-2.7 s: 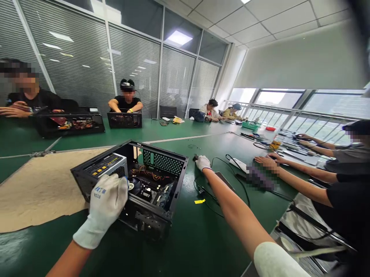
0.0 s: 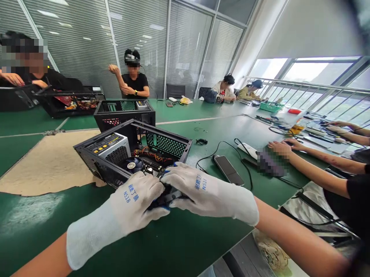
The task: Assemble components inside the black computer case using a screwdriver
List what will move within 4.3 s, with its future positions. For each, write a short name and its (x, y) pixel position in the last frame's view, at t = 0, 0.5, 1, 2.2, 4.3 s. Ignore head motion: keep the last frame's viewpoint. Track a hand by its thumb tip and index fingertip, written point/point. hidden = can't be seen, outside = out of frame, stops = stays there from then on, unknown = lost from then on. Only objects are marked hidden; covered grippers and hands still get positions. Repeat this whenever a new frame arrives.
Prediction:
black computer case with grey power supply and black fan: (134, 159) (136, 153) (138, 150) (133, 186) (121, 208)
small black plastic bracket: (162, 199) (164, 203) (167, 205) (172, 250) (209, 142)
left hand: (169, 208)/(165, 191) (158, 213)/(158, 200) (155, 194)/(160, 200) (168, 269)/(154, 271) (133, 217)/(143, 191)
right hand: (173, 203)/(163, 185) (169, 202)/(167, 193) (167, 193)/(169, 195) outside/(193, 276) (155, 204)/(147, 190)

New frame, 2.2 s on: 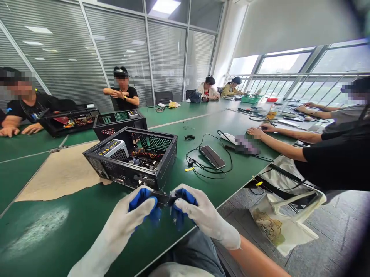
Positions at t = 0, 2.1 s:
black computer case with grey power supply and black fan: (132, 158) (127, 183)
small black plastic bracket: (163, 199) (187, 132)
left hand: (155, 192)/(151, 204) (137, 193)/(142, 177)
right hand: (173, 200)/(173, 203) (153, 184)/(145, 177)

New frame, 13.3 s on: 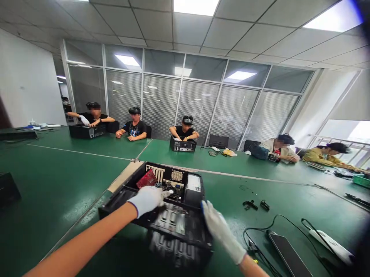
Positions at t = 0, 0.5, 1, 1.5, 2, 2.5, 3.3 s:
black computer case with red circuit board: (162, 208) (99, 173) stops
black computer case with turquoise fan: (183, 145) (183, 145) (183, 145) (183, 145) (183, 145) (186, 167) (191, 192)
left hand: (171, 197)/(165, 197) (203, 213)/(200, 214) unknown

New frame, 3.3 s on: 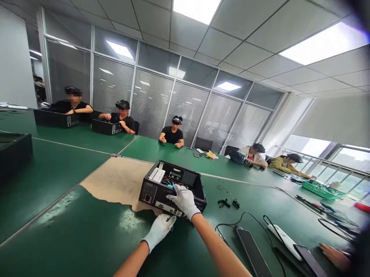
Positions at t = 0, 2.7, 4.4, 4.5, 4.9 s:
black computer case with turquoise fan: (172, 190) (154, 231) (46, 181) stops
left hand: (174, 214)/(173, 227) (161, 205)/(157, 204) (160, 206)/(163, 203) unknown
right hand: (169, 194)/(174, 190) (168, 206)/(165, 208) (157, 195)/(154, 203) (170, 195)/(169, 204) (175, 197)/(177, 206)

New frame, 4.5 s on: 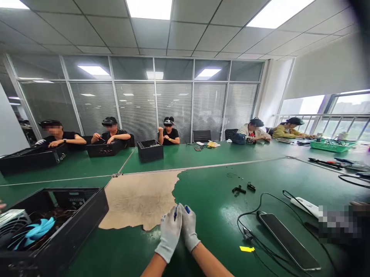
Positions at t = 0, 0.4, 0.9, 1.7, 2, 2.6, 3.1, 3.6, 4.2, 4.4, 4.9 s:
right hand: (178, 204)/(180, 213) (184, 204)/(189, 212) stops

